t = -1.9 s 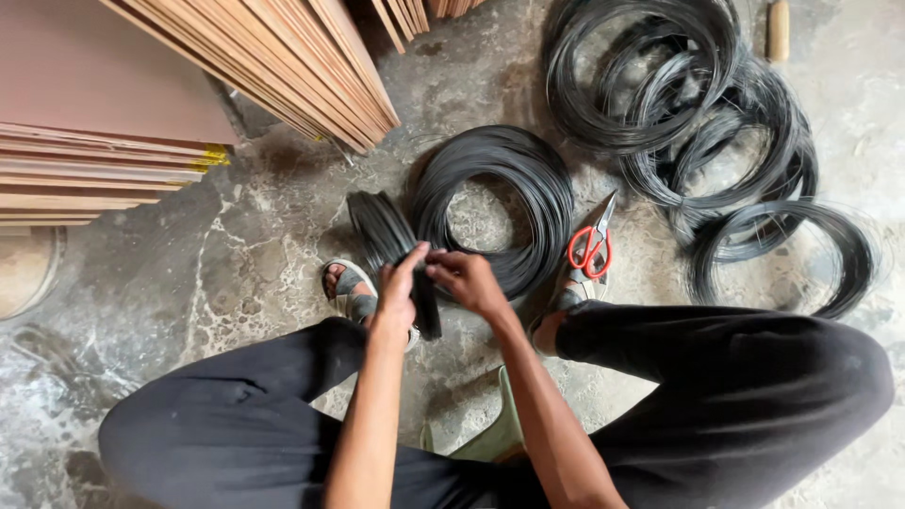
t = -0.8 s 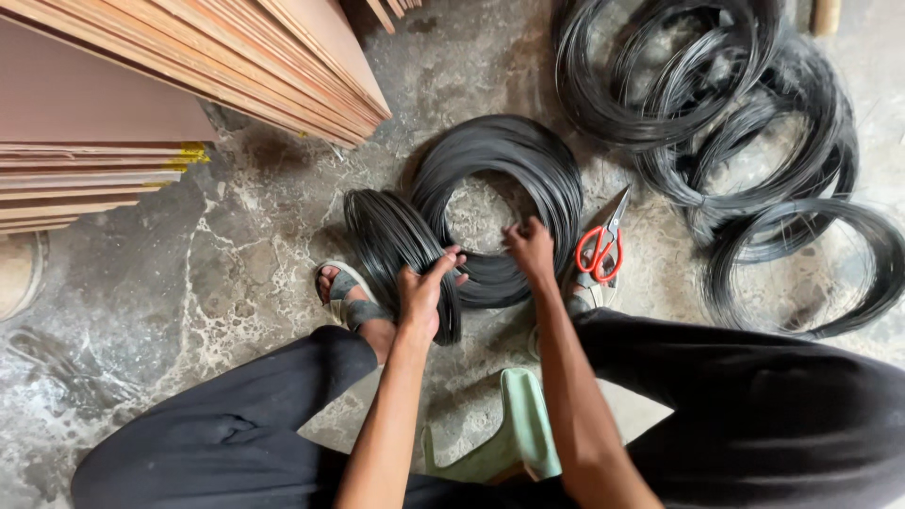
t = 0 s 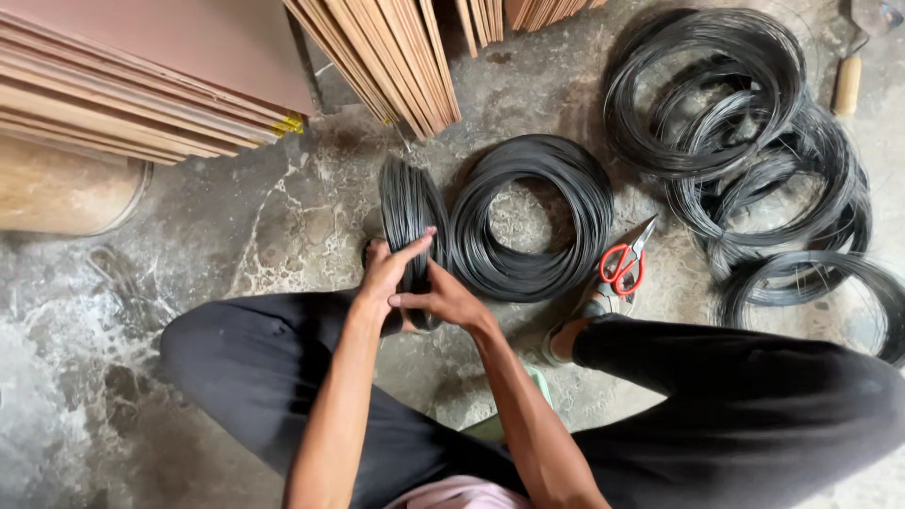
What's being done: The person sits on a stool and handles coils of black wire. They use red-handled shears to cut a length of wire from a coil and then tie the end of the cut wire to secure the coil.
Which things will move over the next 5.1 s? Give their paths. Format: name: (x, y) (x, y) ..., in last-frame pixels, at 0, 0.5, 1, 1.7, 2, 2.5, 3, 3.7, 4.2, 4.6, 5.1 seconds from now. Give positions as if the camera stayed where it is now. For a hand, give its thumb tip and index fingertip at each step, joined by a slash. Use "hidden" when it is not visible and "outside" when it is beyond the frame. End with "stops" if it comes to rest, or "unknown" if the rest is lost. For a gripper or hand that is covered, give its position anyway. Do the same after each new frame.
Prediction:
coil of black wire: (414, 238) (421, 254) (412, 242) (420, 214) (441, 199) (471, 201) (466, 208) (449, 223) (456, 217) (471, 211) (484, 206)
left hand: (445, 223)/(425, 229) (412, 244)/(436, 239) (421, 237)/(421, 243) (432, 203)/(427, 207) (466, 189)/(466, 192) (525, 191)/(514, 199) (530, 198)/(511, 210) (510, 208)/(487, 227) (500, 214)/(502, 221) (521, 216)/(516, 211) (548, 199)/(532, 208)
right hand: (388, 300)/(394, 265) (379, 277)/(384, 266) (528, 246)/(587, 221) (570, 242)/(581, 243) (565, 223)/(587, 222) (574, 232)/(586, 231) (568, 222)/(559, 229) (485, 249)/(485, 238) (554, 230)/(593, 212) (576, 231)/(583, 225) (577, 221)/(587, 220)

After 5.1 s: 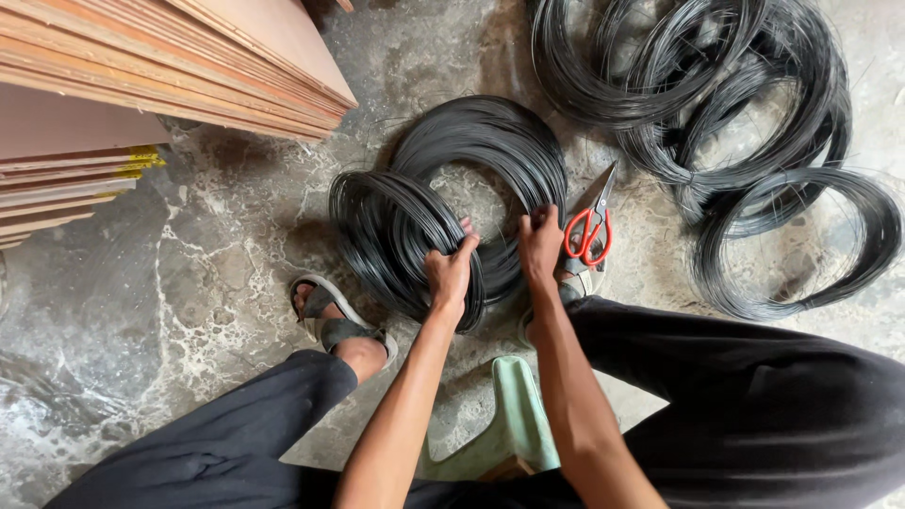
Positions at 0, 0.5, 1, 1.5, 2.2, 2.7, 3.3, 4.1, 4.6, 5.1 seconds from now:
coil of black wire: (406, 250) (402, 255) (394, 266) (381, 272) (315, 362) (288, 480) outside (225, 496) (218, 488) outside
left hand: (481, 227)/(466, 232) (479, 238)/(471, 249) (461, 249)/(466, 263) (442, 244)/(441, 251) (369, 344)/(343, 343) (291, 473)/(271, 447) outside (233, 500)/outside (219, 462)/(240, 443) outside
right hand: (525, 218)/(536, 213) (466, 255)/(460, 255) (492, 234)/(524, 205) (438, 268)/(426, 277) (322, 410)/(326, 385) outside (464, 302)/(458, 314) (403, 422)/(376, 418) outside outside

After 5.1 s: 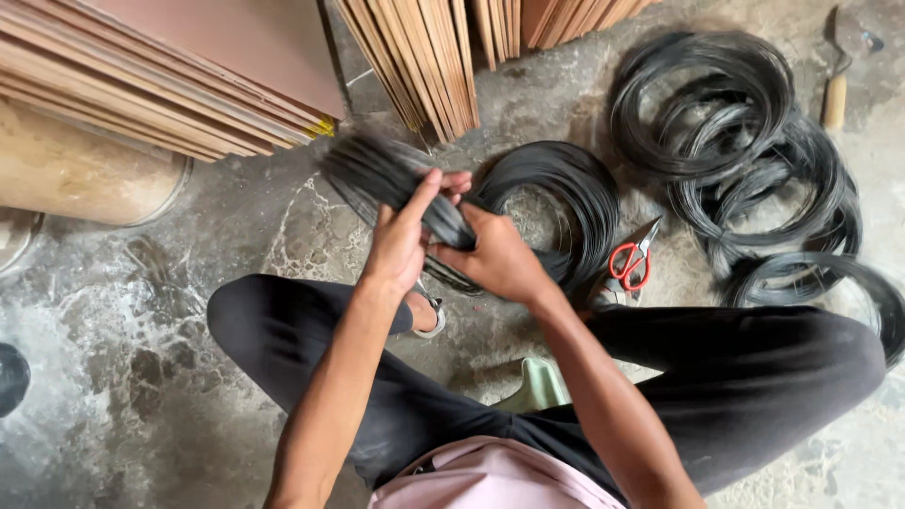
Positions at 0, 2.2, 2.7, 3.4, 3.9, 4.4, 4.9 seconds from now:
coil of black wire: (403, 205) outside outside outside outside outside outside
left hand: (441, 172)/(456, 173) outside unknown

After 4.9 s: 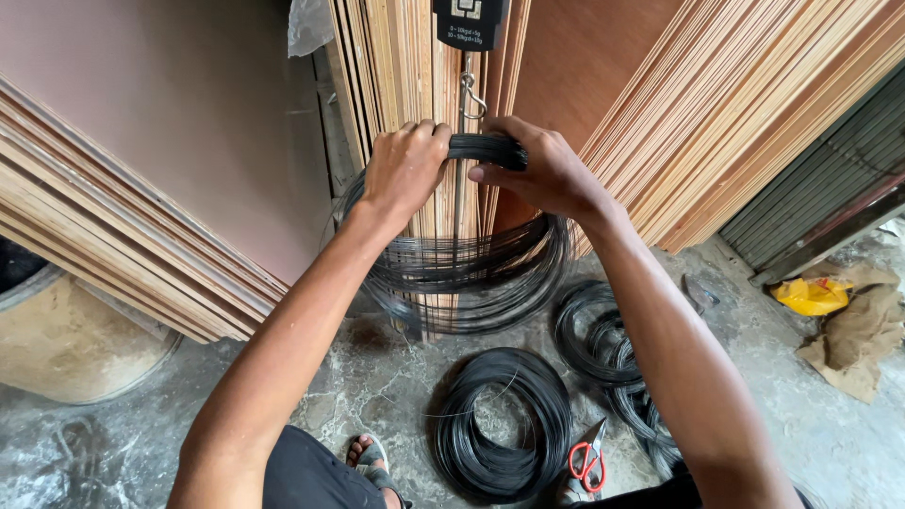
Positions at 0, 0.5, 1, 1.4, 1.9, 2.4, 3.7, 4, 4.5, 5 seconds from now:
coil of black wire: (455, 233) (457, 228) (463, 228) (462, 228) (460, 215) (461, 220) (457, 214) (449, 240) (431, 265) (439, 286)
left hand: (439, 157)/(440, 141) (434, 146)/(446, 141) (447, 165)/(451, 151) (459, 167)/(451, 140) (443, 158)/(449, 102) (442, 158)/(449, 98) (432, 111)/(449, 91) (432, 139)/(444, 126) (417, 183)/(429, 170) (412, 195)/(440, 191)
right hand: (471, 175)/(481, 125) (480, 151)/(485, 130) (484, 138)/(484, 133) (483, 163)/(489, 130) (481, 177)/(502, 111) (482, 180)/(500, 109) (497, 149)/(505, 126) (476, 194)/(501, 166) unknown

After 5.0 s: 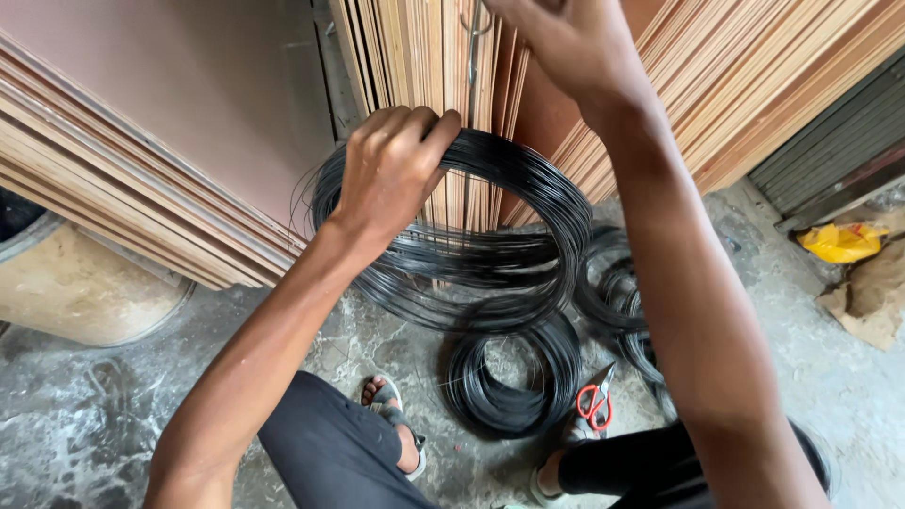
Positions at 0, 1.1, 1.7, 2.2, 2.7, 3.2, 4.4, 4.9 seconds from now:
coil of black wire: (450, 230) (466, 350) (469, 352) (452, 361) (454, 352) (439, 340) (421, 338) (433, 344)
left hand: (419, 125)/(450, 119) (450, 283)/(461, 279) (428, 308)/(456, 285) (421, 324)/(423, 352) (460, 342)/(450, 349) (439, 339)/(432, 340) (414, 330)/(408, 334) (429, 339)/(424, 340)
right hand: outside (479, 346)/(479, 343) (447, 363)/(449, 362) (433, 363)/(435, 363) (446, 355)/(446, 353) (467, 396)/(465, 392) (561, 390)/(560, 388) (515, 363)/(517, 356)

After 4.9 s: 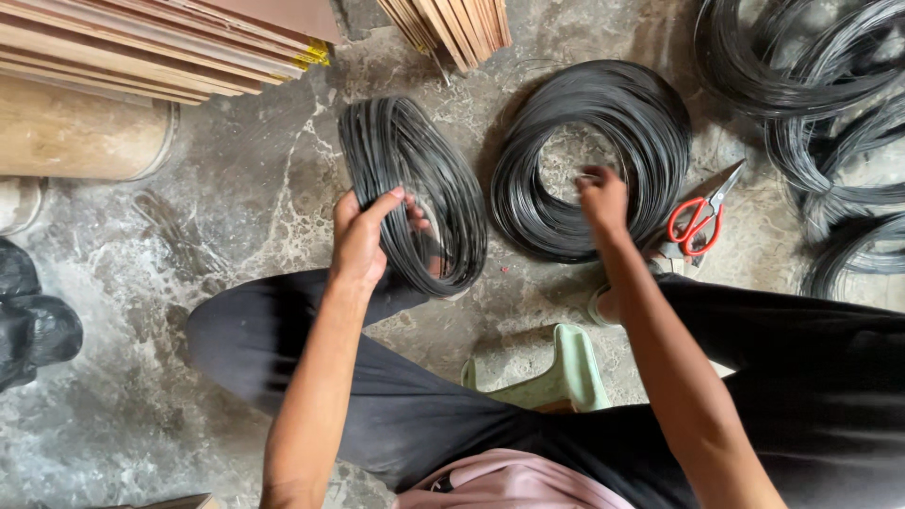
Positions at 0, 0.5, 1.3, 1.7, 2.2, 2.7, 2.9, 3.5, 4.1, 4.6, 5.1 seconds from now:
coil of black wire: (413, 195) (425, 197) (430, 202) (434, 201) (402, 203) (356, 193) (368, 197) (411, 207) (379, 204) (342, 194) (356, 183)
thin bunch of black wire loops: hidden hidden hidden hidden (527, 176) (529, 158) (518, 163) (458, 188) (529, 159) (561, 160) (589, 159)
left hand: (403, 190)/(399, 189) (433, 205)/(427, 193) (443, 207)/(436, 200) (446, 208)/(439, 203) (399, 199)/(399, 198) (346, 195)/(343, 190) (369, 198)/(369, 195) (432, 205)/(418, 199) (372, 204)/(369, 201) (323, 199)/(319, 192) (339, 192)/(337, 185)
right hand: (575, 181)/(580, 170) (426, 192)/(424, 193) (438, 197)/(440, 201) (445, 197)/(441, 204) (565, 158)/(557, 162) (593, 143)/(582, 147) (473, 178)/(466, 188) (427, 204)/(426, 199) (576, 161)/(563, 163) (640, 155)/(626, 159) (664, 141)/(686, 138)

